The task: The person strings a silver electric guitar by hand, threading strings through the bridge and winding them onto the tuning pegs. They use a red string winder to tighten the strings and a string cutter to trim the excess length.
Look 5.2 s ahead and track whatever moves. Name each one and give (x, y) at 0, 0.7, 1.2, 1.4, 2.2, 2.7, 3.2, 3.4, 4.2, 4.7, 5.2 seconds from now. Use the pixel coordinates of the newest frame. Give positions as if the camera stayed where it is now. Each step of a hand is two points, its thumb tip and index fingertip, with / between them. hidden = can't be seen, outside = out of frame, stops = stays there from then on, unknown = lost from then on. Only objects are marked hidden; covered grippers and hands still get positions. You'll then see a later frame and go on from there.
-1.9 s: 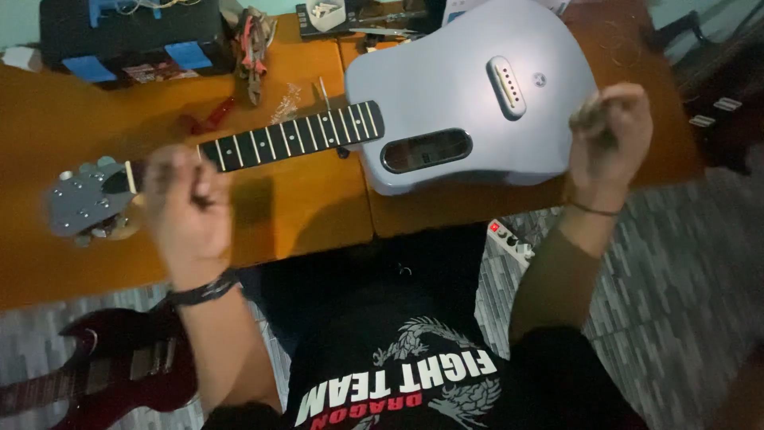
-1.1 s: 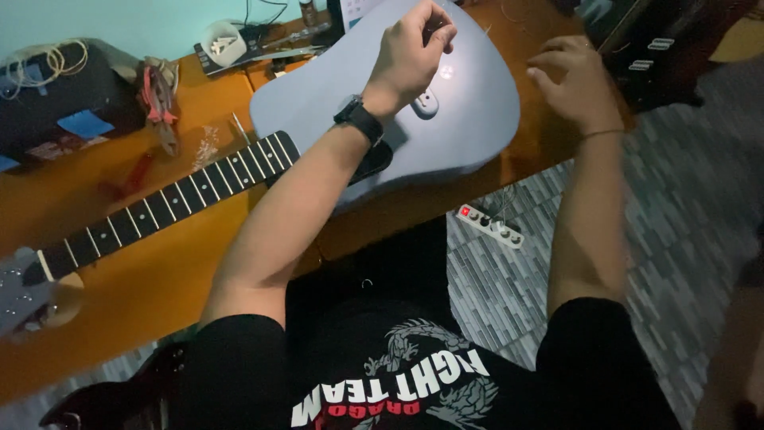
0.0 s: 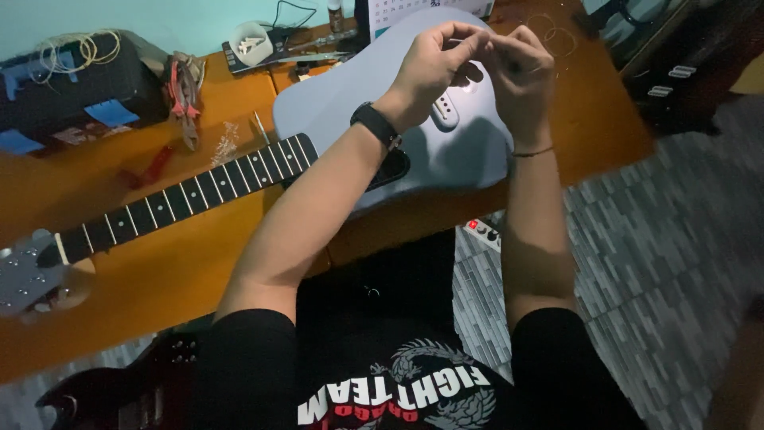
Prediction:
thin guitar string: (487, 38) (447, 38) (433, 54) (431, 56) (443, 60) (421, 57) (304, 32) (254, 51) (195, 64) (254, 67) (243, 46)
left hand: (483, 36)/(489, 41) (422, 40)/(437, 45) (410, 51)/(423, 59) (409, 49)/(421, 57) (442, 54)/(439, 55) (402, 35)/(406, 30) (270, 26)/(277, 22) (132, 14)/outside (2, 101)/outside (239, 69)/(216, 28) (228, 46)/(222, 62)
right hand: (482, 45)/(478, 40) (502, 70)/(509, 69) (511, 75)/(511, 68) (506, 74)/(509, 70) (442, 63)/(452, 54) (429, 74)/(444, 69) (335, 45)/(330, 49) (365, 51)/(356, 58) (403, 27)/(401, 32) (272, 76)/(287, 83) (254, 54)/(280, 63)

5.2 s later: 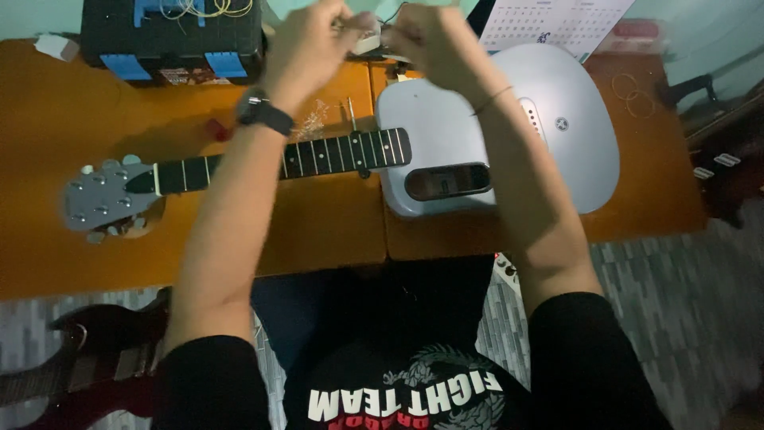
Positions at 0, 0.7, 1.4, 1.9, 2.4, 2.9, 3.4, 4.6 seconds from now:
thin guitar string: (380, 26) (360, 49) (343, 42) (360, 46) (406, 55) (509, 83) (530, 103) (527, 101)
left hand: (371, 23)/(352, 36) (353, 68)/(369, 27) (336, 46)/(343, 50) (330, 56)/(353, 45) (374, 66)/(393, 60) (471, 84)/(487, 90) (500, 100)/(512, 104) (531, 93)/(527, 90)
right hand: (384, 36)/(407, 51) (362, 66)/(359, 70) (360, 12)/(360, 24) (360, 18)/(369, 27) unknown

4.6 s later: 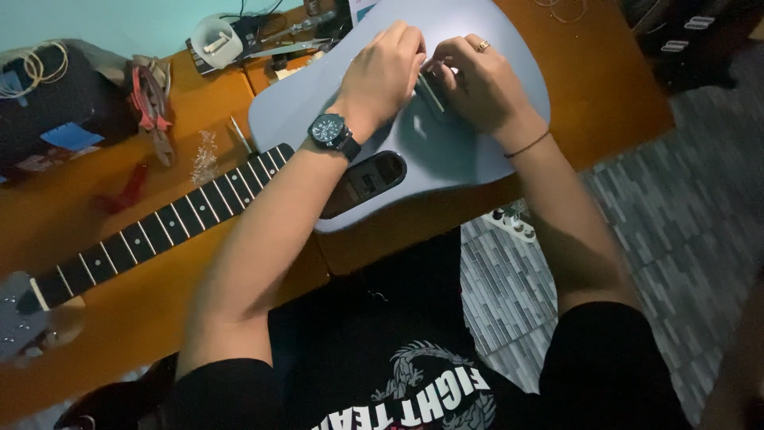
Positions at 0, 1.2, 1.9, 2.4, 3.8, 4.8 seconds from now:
thin guitar string: (421, 67) (425, 65) (421, 60) (411, 60) (356, 95) (72, 229)
white bridge pin: (429, 68) (431, 66) (426, 67) (423, 69) hidden (406, 80)
left hand: (422, 55)/(416, 54) (406, 61)/(416, 63) (399, 55)/(412, 61) (384, 59)/(394, 65) (311, 90)/(312, 96) (41, 258)/(38, 246)
right hand: (440, 67)/(441, 60) (438, 67)/(434, 64) (433, 64)/(432, 67) (433, 67)/(429, 73) (382, 81)/(380, 88) (85, 220)/(96, 220)

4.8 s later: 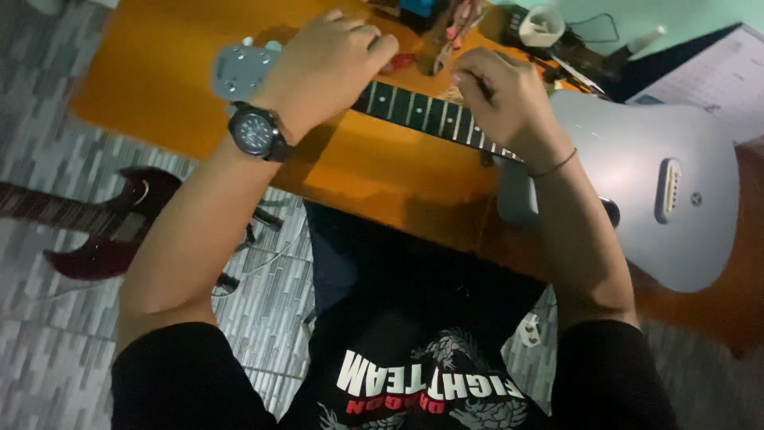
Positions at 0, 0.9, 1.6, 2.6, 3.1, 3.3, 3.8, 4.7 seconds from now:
thin guitar string: (427, 67) (229, 41) (243, 47) (302, 61) (290, 51) (287, 48) (295, 53) (294, 50)
left hand: (368, 62)/(384, 54) (181, 48)/(177, 47) (235, 60)/(231, 25) (286, 67)/(281, 73) (279, 55)/(275, 57) (286, 50)/(275, 60) (273, 63)/(264, 63) (284, 57)/(286, 60)
right hand: (461, 72)/(456, 77) (260, 39)/(264, 45) (253, 55)/(242, 62) (306, 62)/(305, 62) (294, 48)/(295, 52) (293, 43)/(296, 45) (304, 47)/(310, 55) (306, 43)/(328, 63)

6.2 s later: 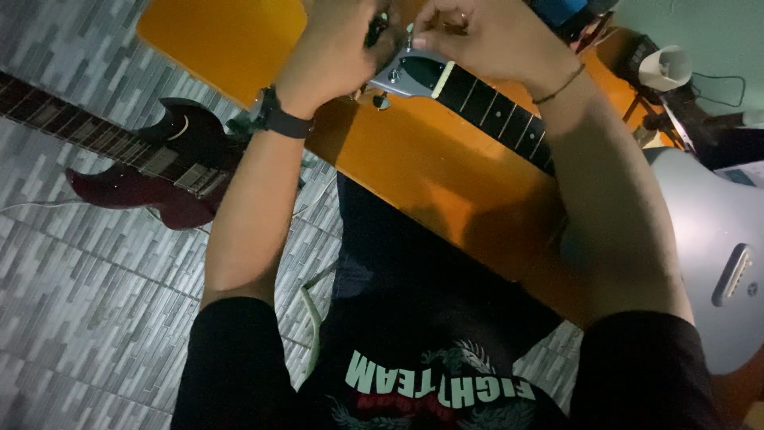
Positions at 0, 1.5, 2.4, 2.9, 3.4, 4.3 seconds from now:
thin guitar string: (406, 36) (410, 27) (404, 18) (398, 16) (420, 40) (427, 46)
left hand: (393, 29)/(395, 23) (376, 24)/(386, 15) (392, 17)/(388, 11) unknown
right hand: (417, 37)/(420, 40) (430, 29)/(428, 35) (419, 38)/(422, 43) (423, 41)/(418, 44) (462, 58)/(445, 52) (472, 73)/(462, 64)

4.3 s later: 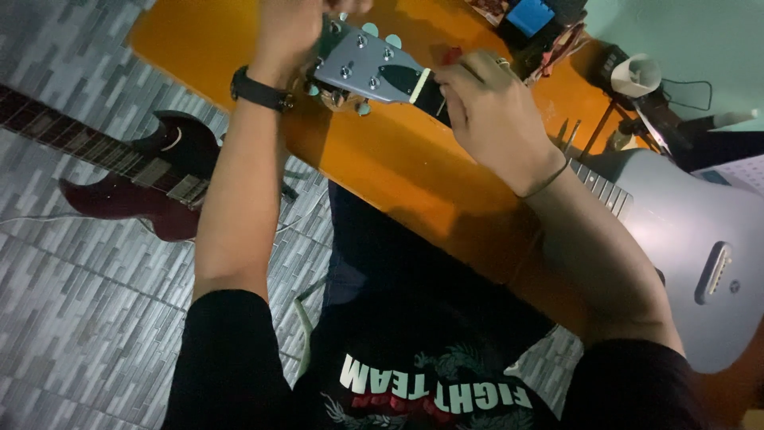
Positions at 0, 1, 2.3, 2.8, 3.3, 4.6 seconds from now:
red string winder: (451, 55) (451, 55) (451, 55) (451, 55) (451, 55) (444, 23)
thin guitar string: (406, 61) (423, 65) (408, 58) (388, 45) (388, 49) (409, 44)
left hand: (337, 2)/(329, 12) (400, 50)/(397, 47) (372, 67)/(388, 36) (372, 32)/(381, 34) (372, 27)/(372, 27) (367, 44)/(372, 58)
right hand: (447, 85)/(438, 77) (440, 75)/(439, 73) (441, 79)/(425, 68) (423, 75)/(396, 45) (407, 73)/(393, 51) (449, 28)/(433, 18)

